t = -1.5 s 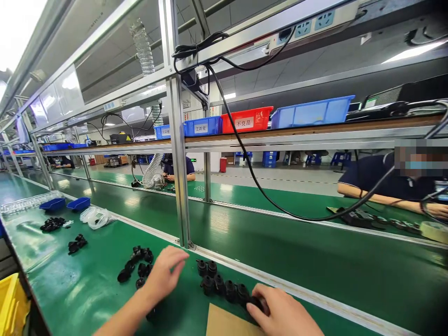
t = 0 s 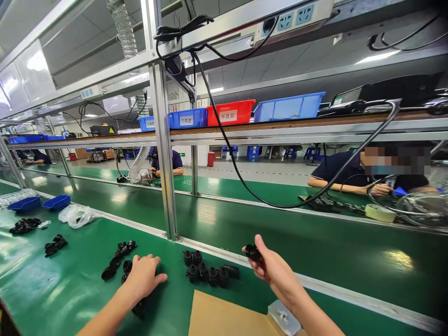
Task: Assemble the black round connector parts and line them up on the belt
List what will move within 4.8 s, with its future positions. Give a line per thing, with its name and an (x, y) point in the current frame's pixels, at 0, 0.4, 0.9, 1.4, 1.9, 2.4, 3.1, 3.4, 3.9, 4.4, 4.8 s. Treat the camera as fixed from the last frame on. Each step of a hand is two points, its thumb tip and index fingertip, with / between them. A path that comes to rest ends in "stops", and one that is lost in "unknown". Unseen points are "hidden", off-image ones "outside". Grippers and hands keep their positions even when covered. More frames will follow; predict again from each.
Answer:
black connector cap: (252, 252) (239, 254) (208, 284) (203, 291) (206, 291) (208, 300) (207, 297) (204, 292) (203, 298) (203, 287) (204, 293)
black round connector body: hidden (175, 272) (193, 288) (192, 292) (193, 292) (195, 299) (194, 298) (192, 290) (193, 294) (191, 289) (192, 293)
left hand: (163, 275)/(160, 270) (179, 283)/(184, 269) (196, 301)/(199, 281) (194, 301)/(197, 278) (198, 304)/(199, 280) (200, 314)/(202, 287) (197, 309)/(198, 287) (193, 299)/(195, 277) (194, 298)/(197, 286) (192, 298)/(199, 293) (191, 300)/(198, 285)
right hand: (252, 234)/(246, 253) (241, 241)/(234, 250) (212, 295)/(204, 280) (209, 300)/(197, 286) (203, 305)/(201, 288) (205, 301)/(211, 308) (206, 303)/(197, 293) (201, 300)/(196, 286) (208, 301)/(195, 287) (198, 292)/(196, 279) (197, 294)/(192, 290)

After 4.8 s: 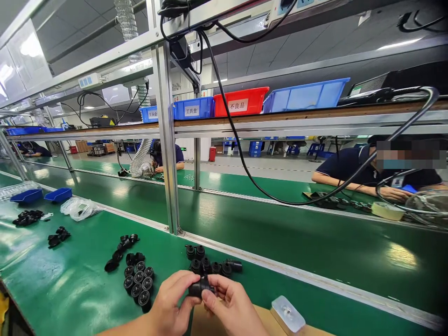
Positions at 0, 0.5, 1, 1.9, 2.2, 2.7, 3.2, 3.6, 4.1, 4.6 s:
assembled black round connector: (234, 266) (234, 266) (234, 266) (234, 266) (234, 266) (234, 266) (234, 266) (240, 266) (244, 267) (237, 267)
black connector cap: (208, 288) (207, 289) (210, 287) (212, 282) (212, 283) (211, 283) (180, 264) stops
black round connector body: (195, 288) (195, 285) (198, 287) (199, 281) (199, 281) (200, 282) (179, 270) (183, 269) stops
black connector cap: hidden hidden hidden hidden hidden hidden (134, 239) (134, 239) (134, 240) (190, 269)
left hand: (194, 294)/(201, 281) (201, 287)/(204, 293) (202, 296)/(204, 279) (194, 288)/(196, 262) (196, 290)/(197, 264) (197, 293)/(204, 280) (179, 274)/(185, 262) (169, 260)/(174, 246) (140, 239)/(136, 237) (184, 272)/(188, 255)
right hand: (201, 290)/(195, 285) (217, 295)/(199, 287) (209, 299)/(202, 282) (208, 291)/(204, 277) (209, 292)/(205, 279) (208, 291)/(204, 281) (247, 275)/(225, 254) (245, 272)/(236, 264) (244, 272)/(238, 262) (213, 291)/(208, 259)

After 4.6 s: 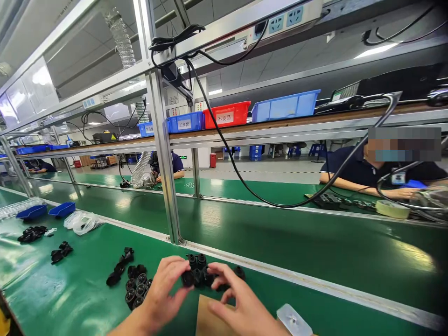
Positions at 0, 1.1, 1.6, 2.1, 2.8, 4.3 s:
black connector cap: (189, 277) (218, 275) (211, 287) (208, 294) (210, 298) hidden
black round connector body: hidden (160, 286) (194, 290) (196, 296) (197, 300) hidden
left hand: (185, 283)/(187, 264) (160, 298)/(164, 290) (197, 306)/(196, 279) (198, 305)/(199, 284) (203, 311)/(204, 288) (134, 246)/(131, 242)
right hand: (214, 301)/(208, 268) (217, 281)/(215, 267) (213, 296)/(206, 278) (211, 302)/(203, 287) (211, 307)/(207, 293) unknown

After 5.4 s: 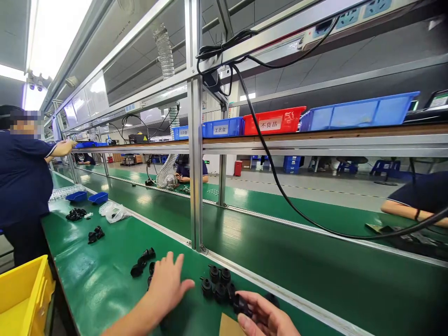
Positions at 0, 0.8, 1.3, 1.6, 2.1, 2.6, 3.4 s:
black connector cap: hidden hidden (237, 308) (237, 315) (239, 317) (237, 320) (236, 319)
black round connector body: hidden (218, 319) (221, 307) (224, 310) (223, 313) stops
left hand: (188, 282)/(182, 257) outside/(223, 314) (227, 324)/(227, 297) (226, 324)/(229, 296) (230, 327)/(230, 302) (229, 329)/(230, 302) (231, 332)/(228, 302)

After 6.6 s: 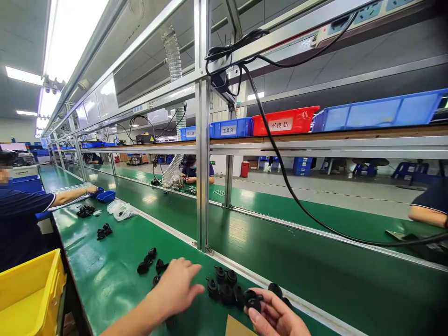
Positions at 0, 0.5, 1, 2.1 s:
black round connector body: hidden hidden (201, 302) (229, 307)
left hand: (201, 292)/(202, 274) (192, 324)/(189, 292) (207, 328)/(208, 304) (231, 321)/(234, 294)

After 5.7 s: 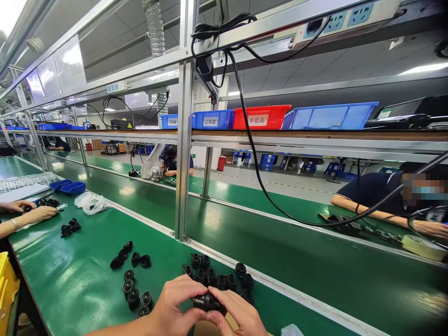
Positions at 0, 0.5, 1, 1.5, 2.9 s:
black connector cap: (216, 303) (217, 301) (213, 300) (217, 304) (219, 294)
black round connector body: (201, 301) (201, 300) (199, 299) (201, 301) (204, 289)
left hand: (209, 313)/(210, 293) (209, 312)/(209, 295) (209, 313)/(209, 294) (208, 314)/(209, 294) (198, 303)/(201, 271)
right hand: (212, 311)/(207, 292) (208, 309)/(206, 292) (214, 310)/(211, 296) (213, 314)/(209, 294) (216, 301)/(211, 285)

